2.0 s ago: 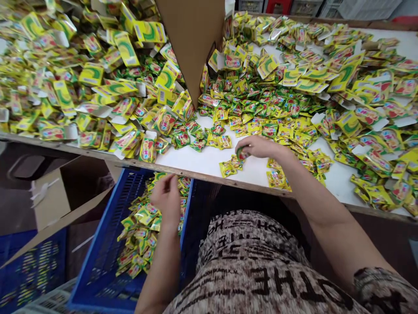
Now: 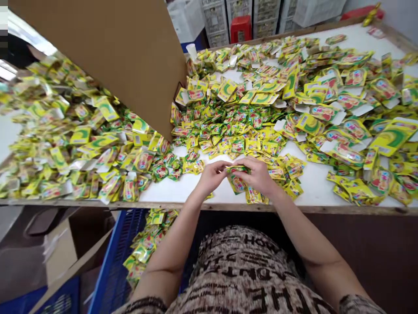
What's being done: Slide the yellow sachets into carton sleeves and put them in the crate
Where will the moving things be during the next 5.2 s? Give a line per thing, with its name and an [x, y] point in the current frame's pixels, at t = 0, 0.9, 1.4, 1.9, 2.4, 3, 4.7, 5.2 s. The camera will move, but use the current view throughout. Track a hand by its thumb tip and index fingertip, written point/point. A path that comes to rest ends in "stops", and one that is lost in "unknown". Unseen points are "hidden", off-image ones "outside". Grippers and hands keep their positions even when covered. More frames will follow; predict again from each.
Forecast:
yellow carton sleeve: [236, 181] [238, 190] [233, 193] [235, 194] [233, 192] [232, 193] [170, 239] hidden
green-yellow sachet: [239, 168] [239, 182] [233, 185] hidden hidden hidden hidden hidden
left hand: [233, 171]/[235, 168] [242, 191]/[240, 181] [237, 194]/[238, 186] [229, 185]/[239, 184] [231, 184]/[232, 176] [233, 193]/[232, 182] [173, 230]/[173, 222] unknown
right hand: [234, 172]/[233, 166] [244, 184]/[240, 184] [239, 182]/[235, 184] [240, 185]/[238, 182] [232, 185]/[233, 181] [236, 190]/[233, 187] [250, 146]/[260, 141] [256, 147]/[253, 140]

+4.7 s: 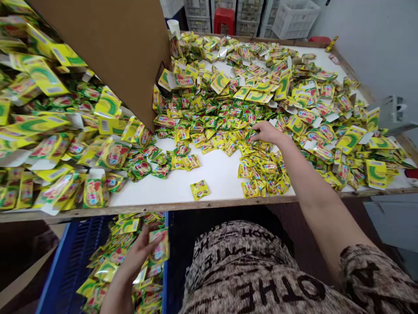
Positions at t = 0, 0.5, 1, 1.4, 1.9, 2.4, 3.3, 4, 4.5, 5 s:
yellow carton sleeve: hidden hidden hidden [275, 148] [249, 166] [231, 174] [235, 189] [233, 183] [237, 187] [235, 189]
green-yellow sachet: [251, 134] [248, 134] [273, 145] [304, 158] [274, 156] [251, 164] [236, 175] hidden hidden hidden
right hand: [247, 141]/[257, 137] [251, 143]/[249, 136] [278, 152]/[271, 136] [301, 157]/[301, 156] [269, 156]/[268, 149] [249, 164]/[252, 168] [234, 183]/[239, 180] [238, 179]/[239, 177] [235, 187]/[236, 177] [234, 179]/[234, 178]

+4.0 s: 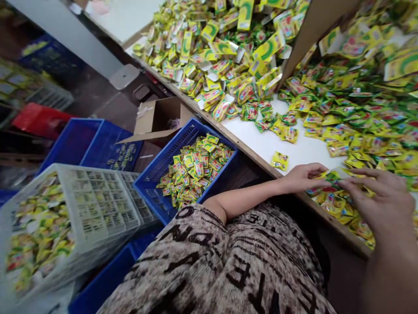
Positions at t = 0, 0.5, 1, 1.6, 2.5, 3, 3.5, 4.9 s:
yellow carton sleeve: [329, 181] [330, 187] [327, 187] [325, 187] [254, 177] hidden hidden hidden
green-yellow sachet: hidden hidden hidden hidden [416, 234] [414, 221] outside outside
left hand: [335, 187]/[333, 177] [332, 184]/[339, 178] [332, 177]/[331, 173] [319, 183]/[326, 178] [267, 168]/[265, 163] unknown
right hand: [345, 182]/[343, 181] [328, 185]/[334, 179] [340, 178]/[334, 178] [338, 190]/[332, 183] outside [407, 219]/outside outside outside

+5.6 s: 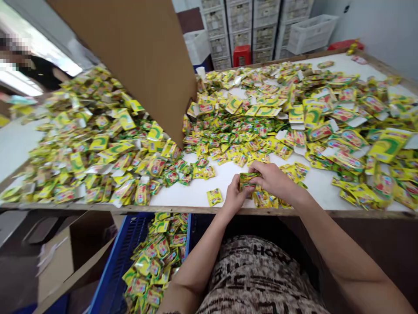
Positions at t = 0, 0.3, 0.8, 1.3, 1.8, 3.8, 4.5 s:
yellow carton sleeve: [247, 185] [238, 193] [244, 195] [245, 196] [247, 194] hidden hidden
green-yellow sachet: hidden hidden hidden hidden hidden [322, 189] [307, 193]
left hand: [255, 187]/[249, 181] [246, 190]/[242, 183] [238, 190]/[240, 183] [241, 194]/[238, 185] [238, 185]/[236, 180] unknown
right hand: [253, 179]/[248, 175] [238, 187]/[236, 188] [245, 192]/[239, 188] [243, 191]/[238, 187] [240, 185]/[239, 183] [317, 189]/[320, 187] [311, 197]/[310, 190]

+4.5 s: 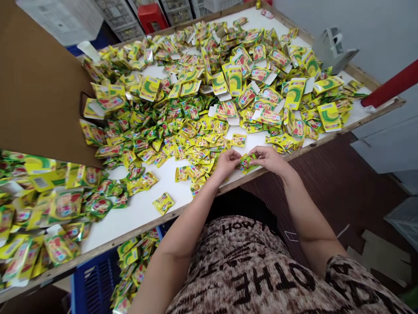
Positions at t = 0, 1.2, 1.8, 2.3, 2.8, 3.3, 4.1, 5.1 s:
yellow carton sleeve: hidden [234, 114] [204, 159] [179, 186] [177, 196] [179, 196] [181, 195] [156, 276]
green-yellow sachet: [247, 161] [252, 149] [213, 154] [177, 177] hidden hidden hidden hidden
left hand: [243, 162]/[241, 159] [230, 121]/[233, 117] [211, 161]/[189, 140] [189, 183]/[177, 173] [170, 193]/[177, 185] [173, 191]/[170, 182] [178, 194]/[175, 188] [161, 262]/[164, 255]
right hand: [248, 164]/[248, 157] [250, 150]/[252, 149] [208, 155]/[211, 159] [181, 178]/[176, 177] [173, 188]/[171, 186] [168, 187]/[167, 188] [175, 190]/[173, 192] [238, 132]/[243, 128]

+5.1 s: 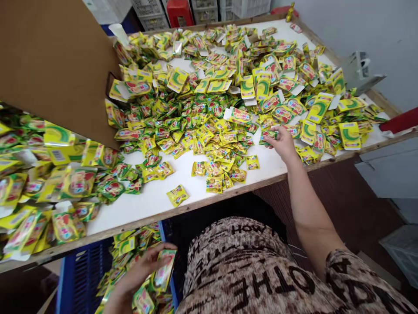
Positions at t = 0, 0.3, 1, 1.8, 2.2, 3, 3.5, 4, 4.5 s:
yellow carton sleeve: [239, 115] [239, 115] [239, 115] [245, 124] [254, 170] [267, 170] stops
green-yellow sachet: [268, 136] [256, 159] [252, 161] [251, 175] [259, 150] [267, 159] [265, 163] [270, 164] hidden
right hand: [262, 136]/[266, 133] [253, 158]/[257, 154] [251, 159]/[247, 156] [253, 180]/[250, 175] [252, 151]/[254, 146] [269, 161]/[263, 161] [268, 163]/[264, 165] [270, 168]/[265, 164] [265, 170]/[263, 168]

